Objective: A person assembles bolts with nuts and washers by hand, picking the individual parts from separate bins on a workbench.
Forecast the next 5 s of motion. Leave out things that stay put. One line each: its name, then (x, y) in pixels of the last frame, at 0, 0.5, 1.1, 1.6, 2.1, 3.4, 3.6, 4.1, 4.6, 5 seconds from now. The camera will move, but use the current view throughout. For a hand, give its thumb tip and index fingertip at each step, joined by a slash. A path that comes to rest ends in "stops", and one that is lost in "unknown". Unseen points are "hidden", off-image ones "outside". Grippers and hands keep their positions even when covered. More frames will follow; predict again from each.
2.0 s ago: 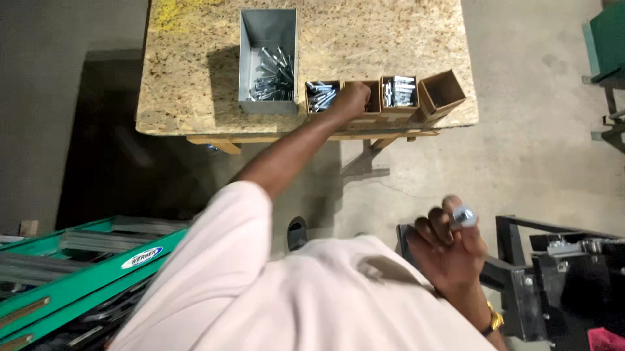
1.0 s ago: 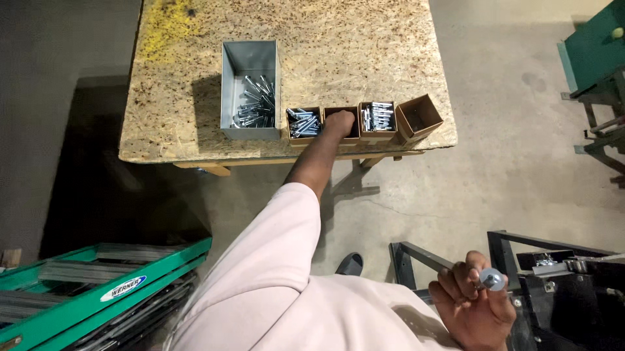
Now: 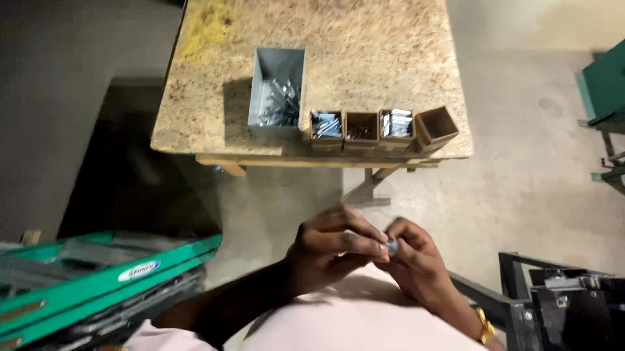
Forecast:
silver bolt with sleeve and washer: (392, 247) (330, 232) (337, 235) (336, 225) (338, 227) (337, 228) (337, 227) (333, 228) (335, 224) (339, 219)
left hand: (375, 255)/(387, 253) (324, 242)/(312, 229) (323, 236)/(311, 230) (326, 232)/(321, 217) (322, 237)/(314, 211) (320, 226)/(313, 231) (321, 227)/(315, 239) (318, 220)/(315, 235) (316, 221)/(320, 230) (325, 224)/(325, 217)
right hand: (401, 241)/(393, 244) (345, 232)/(345, 234) (343, 242)/(348, 240) (347, 224)/(343, 223) (345, 229)/(339, 228) (347, 225)/(345, 226) (346, 226)/(346, 225) (337, 226)/(340, 227) (341, 226)/(341, 223) (352, 213)/(349, 226)

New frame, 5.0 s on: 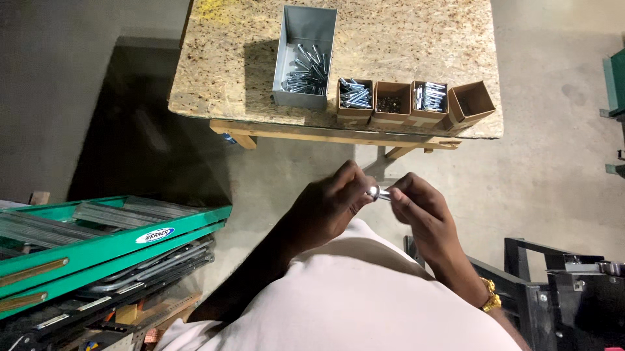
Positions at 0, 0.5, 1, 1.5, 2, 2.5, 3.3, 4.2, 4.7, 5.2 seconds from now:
silver bolt with sleeve and washer: (383, 194) (379, 198) (376, 197) (378, 191) (335, 125) (303, 86) hidden hidden hidden hidden
silver threaded bolt: hidden hidden hidden hidden hidden hidden hidden (512, 227) (541, 245) (523, 232)
left hand: (372, 198)/(371, 191) (366, 195)/(366, 199) (364, 192)/(360, 200) (360, 192)/(364, 186) (328, 129)/(327, 122) (313, 90)/(309, 86) (362, 92)/(358, 93) (427, 116)/(424, 113) (416, 103)/(412, 89) (451, 110)/(445, 97)
right hand: (395, 189)/(390, 202) (387, 200)/(387, 206) (381, 202)/(377, 198) (394, 192)/(382, 188) (410, 175)/(409, 163) (452, 197)/(440, 194) (467, 203)/(451, 198) (521, 232)/(500, 232) (552, 249)/(542, 256) (534, 232)/(516, 242)

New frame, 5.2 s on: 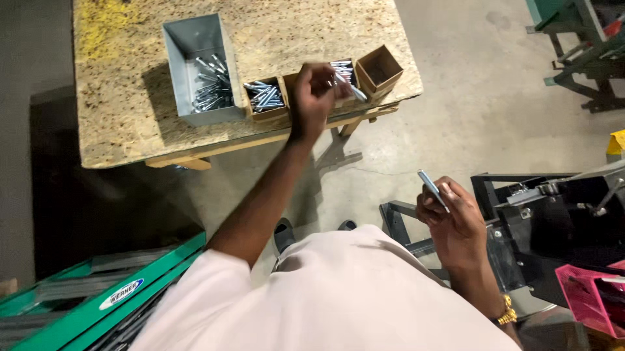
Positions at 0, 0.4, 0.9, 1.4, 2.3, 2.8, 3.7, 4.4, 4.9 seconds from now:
silver threaded bolt: (434, 190) (363, 193) (330, 200) (364, 192) (518, 237) (518, 231) (371, 190) (384, 204) (458, 226)
silver metal sleeve: (352, 89) (304, 169) (285, 193) (365, 195) (518, 241) (519, 236) hidden hidden hidden
flat round washer: hidden hidden hidden hidden hidden hidden (358, 190) (384, 204) (458, 225)
left hand: (345, 85)/(333, 74) (298, 170)/(280, 147) (289, 203)/(265, 176) (348, 180)/(345, 158) (367, 77)/(370, 76) (365, 74)/(369, 76) (356, 201)/(353, 198) (311, 96)/(308, 91) (305, 85)/(311, 87)
right hand: (442, 187)/(431, 200) (373, 193)/(370, 210) (337, 188)/(329, 201) (375, 183)/(361, 192) (524, 233)/(518, 250) (527, 228)/(521, 243) (381, 183)/(375, 188) (396, 201)/(381, 199) (462, 225)/(452, 222)

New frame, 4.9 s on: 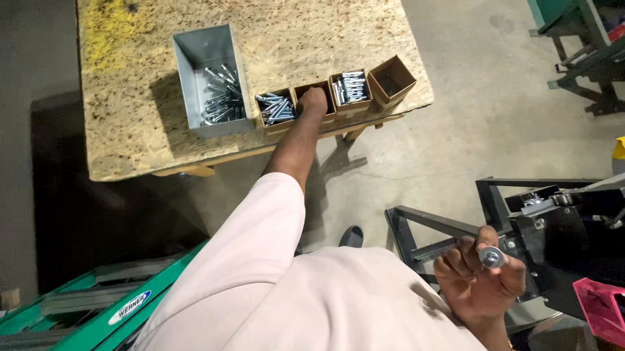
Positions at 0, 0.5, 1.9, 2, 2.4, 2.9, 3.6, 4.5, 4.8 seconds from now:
silver threaded bolt: (491, 258) (493, 241) (331, 224) (333, 226) (336, 224) (340, 221) (334, 224) (334, 232) (336, 230)
flat round washer: (491, 257) (493, 240) (326, 225) (327, 227) (332, 225) (338, 222) (339, 217) (340, 224) (341, 222)
small hex nut: hidden hidden (306, 243) (308, 244) (322, 233) (334, 223) (317, 237) (318, 244) (320, 242)
left hand: (315, 98)/(320, 100) (322, 96)/(326, 97) (312, 251)/(302, 240) (311, 249)/(304, 239) (328, 264)/(326, 263) (302, 246)/(293, 217) (325, 244)/(312, 221) (319, 250)/(303, 235) (325, 250)/(306, 231)
right hand: (494, 257)/(484, 255) (499, 240)/(486, 239) (337, 225)/(338, 221) (337, 226)/(340, 223) (345, 224)/(341, 224) (351, 219)/(347, 217) (349, 215)/(349, 214) (348, 223)/(347, 223) (351, 224)/(350, 221)

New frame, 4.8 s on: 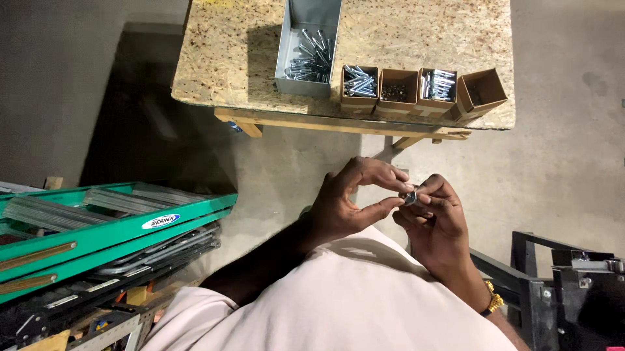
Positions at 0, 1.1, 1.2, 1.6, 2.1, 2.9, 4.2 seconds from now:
silver threaded bolt: (412, 197) (342, 97) (318, 76) (309, 70) hidden hidden hidden
silver metal sleeve: hidden (343, 97) (319, 76) hidden hidden hidden hidden
silver threaded bolt: hidden hidden hidden hidden hidden (467, 197) (555, 232)
left hand: (405, 206)/(395, 180) (337, 104)/(338, 95) (314, 82)/(313, 74) (313, 73)/(313, 68) (350, 72)/(354, 77) (448, 224)/(448, 224) (464, 110)/(461, 105)
right hand: (420, 201)/(419, 199) (420, 185)/(414, 162) (434, 189)/(426, 169) (465, 221)/(456, 214) (473, 231)/(464, 229) (462, 202)/(440, 185) (562, 234)/(541, 229)

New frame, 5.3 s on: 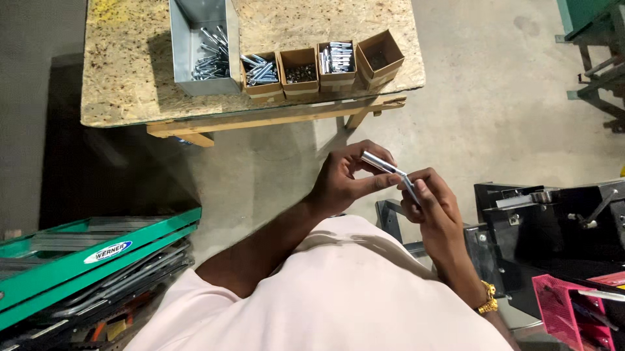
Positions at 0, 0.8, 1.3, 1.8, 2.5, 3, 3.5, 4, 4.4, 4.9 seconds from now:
silver threaded bolt: (411, 190) (407, 166) (388, 197) (426, 240) (454, 236) (462, 240) (422, 182) (373, 161) (380, 161) (417, 180)
silver metal sleeve: (381, 163) (405, 169) (388, 199) (428, 243) (456, 238) (463, 242) hidden hidden hidden hidden
flat round washer: hidden hidden hidden hidden hidden hidden (415, 155) (358, 147) (380, 161) (417, 180)
left hand: (396, 181)/(393, 165) (374, 170)/(378, 136) (382, 76)/(375, 75) (374, 62)/(377, 65) (369, 63)/(370, 65) (373, 61)/(373, 64) (401, 162)/(405, 161) (350, 156)/(352, 154) (331, 124)/(327, 119) (304, 76)/(307, 75)
right hand: (421, 183)/(402, 184) (401, 170)/(381, 171) (394, 202)/(390, 188) (434, 246)/(428, 232) (465, 241)/(454, 229) (472, 242)/(460, 233) (430, 178)/(419, 160) (383, 152)/(363, 141) (393, 154)/(373, 156) (428, 183)/(411, 178)

